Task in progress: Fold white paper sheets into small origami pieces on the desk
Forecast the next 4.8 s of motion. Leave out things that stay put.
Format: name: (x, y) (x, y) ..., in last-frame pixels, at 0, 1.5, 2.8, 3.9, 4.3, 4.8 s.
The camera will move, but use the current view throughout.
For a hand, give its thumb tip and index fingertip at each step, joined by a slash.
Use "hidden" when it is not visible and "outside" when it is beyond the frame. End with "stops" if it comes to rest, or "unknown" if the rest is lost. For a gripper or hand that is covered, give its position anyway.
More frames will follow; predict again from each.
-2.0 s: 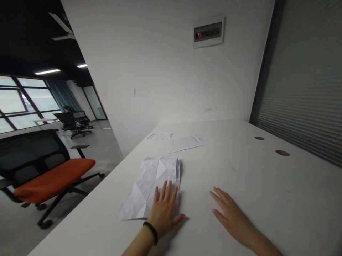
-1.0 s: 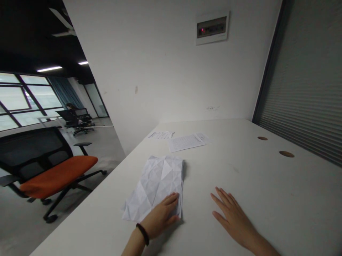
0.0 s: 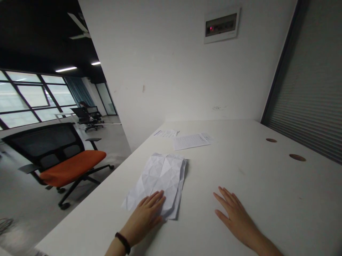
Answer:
creased white paper sheet: (157, 182) (216, 205) (217, 206) (215, 187) (213, 189) (213, 191)
left hand: (160, 217)/(167, 198) (208, 213)/(205, 189) (205, 226)/(201, 190) (214, 215)/(212, 191) (212, 216)/(212, 193) (209, 210)/(210, 195)
right hand: (217, 210)/(214, 194) (225, 203)/(221, 187) (245, 199)/(235, 189) (232, 202)/(228, 186) (226, 212)/(221, 193) (228, 216)/(220, 195)

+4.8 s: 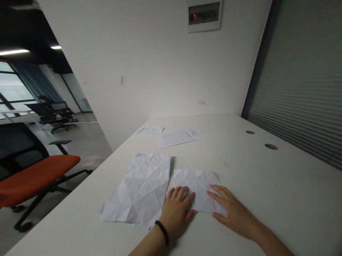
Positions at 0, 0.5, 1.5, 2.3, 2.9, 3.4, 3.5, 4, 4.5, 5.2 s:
creased white paper sheet: (199, 190) (199, 189) (200, 192) (203, 190) (202, 187) (202, 189) (202, 185) (205, 198) (205, 202) (193, 200)
left hand: (195, 211)/(196, 194) (194, 210)/(195, 198) (188, 211)/(198, 199) (182, 201)/(191, 191) (183, 196)/(188, 195) (182, 199)/(189, 194) (181, 192)/(183, 186) (176, 193)/(174, 175) (201, 219)/(202, 195) (184, 192)/(174, 171)
right hand: (215, 214)/(207, 193) (225, 207)/(210, 194) (222, 203)/(212, 200) (225, 202)/(215, 194) (223, 194)/(218, 194) (223, 205)/(213, 202) (223, 195)/(218, 192) (222, 192)/(223, 180) (220, 196)/(209, 184) (209, 214)/(200, 199)

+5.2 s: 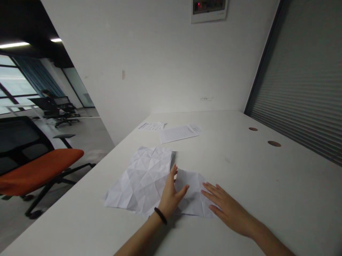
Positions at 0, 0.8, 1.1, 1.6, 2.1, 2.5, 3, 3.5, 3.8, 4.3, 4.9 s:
creased white paper sheet: (193, 193) (200, 199) (201, 199) (203, 200) (202, 201) (204, 202) (202, 183) (211, 188) (218, 189) (206, 193) (204, 190)
right hand: (209, 207)/(200, 192) (209, 219)/(201, 191) (209, 222)/(201, 192) (217, 192)/(214, 193) (214, 199)/(207, 185) (215, 203)/(207, 187) (219, 186)/(214, 176) (214, 189)/(213, 192) (233, 192)/(222, 183) (217, 213)/(201, 198) (229, 205)/(217, 202)

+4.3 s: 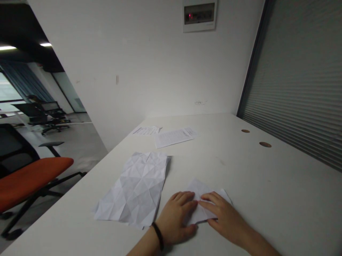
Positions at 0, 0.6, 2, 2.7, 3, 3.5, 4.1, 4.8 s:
creased white paper sheet: (202, 198) (201, 194) (194, 196) (198, 204) (199, 208) (206, 215) (201, 209) (201, 213)
left hand: (196, 230)/(201, 205) (180, 211)/(191, 207) (176, 197)/(186, 193) (190, 202)/(193, 194) (196, 219)/(197, 199) (202, 216)/(187, 183) (189, 201)/(199, 192) (200, 227)/(198, 202)
right hand: (214, 219)/(197, 204) (225, 209)/(213, 206) (207, 212)/(202, 199) (207, 206)/(202, 198) (212, 211)/(201, 197) (210, 197)/(202, 193) (216, 205)/(203, 196) (213, 222)/(204, 214)

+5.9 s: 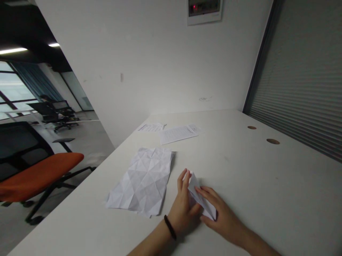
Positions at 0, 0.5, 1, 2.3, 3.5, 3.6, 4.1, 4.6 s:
creased white paper sheet: (200, 197) (208, 187) (206, 196) (205, 199) (207, 226) (207, 226) (207, 208) (211, 186)
left hand: (198, 199)/(190, 173) (206, 215)/(206, 190) (203, 219)/(203, 197) (204, 222)/(207, 204) (196, 205)/(199, 185) (195, 208)/(199, 186) (192, 194)/(197, 185) (194, 190)/(195, 192)
right hand: (206, 215)/(196, 189) (213, 210)/(199, 195) (216, 213)/(202, 194) (215, 217)/(205, 199) (211, 211)/(204, 198) (211, 212)/(202, 197) (213, 194)/(211, 181) (208, 197)/(207, 181)

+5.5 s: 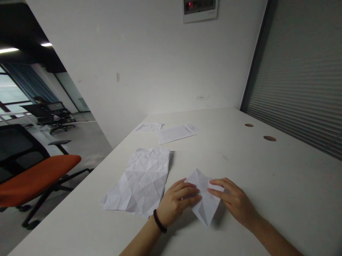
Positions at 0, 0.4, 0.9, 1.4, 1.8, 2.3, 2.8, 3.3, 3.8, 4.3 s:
left hand: (196, 201)/(204, 199) (195, 211)/(203, 209) (192, 207)/(203, 193) (193, 198)/(202, 192) (198, 205)/(202, 199) (195, 202)/(201, 189) (196, 203)/(201, 185) (196, 209)/(206, 193) (199, 202)/(200, 205) (191, 199)/(200, 188)
right hand: (220, 192)/(206, 191) (222, 202)/(209, 202) (225, 205)/(205, 193) (214, 199)/(204, 193) (210, 204)/(207, 203) (210, 196)/(201, 189) (212, 200)/(199, 188) (216, 200)/(200, 193) (208, 205)/(206, 205) (205, 196)/(201, 188)

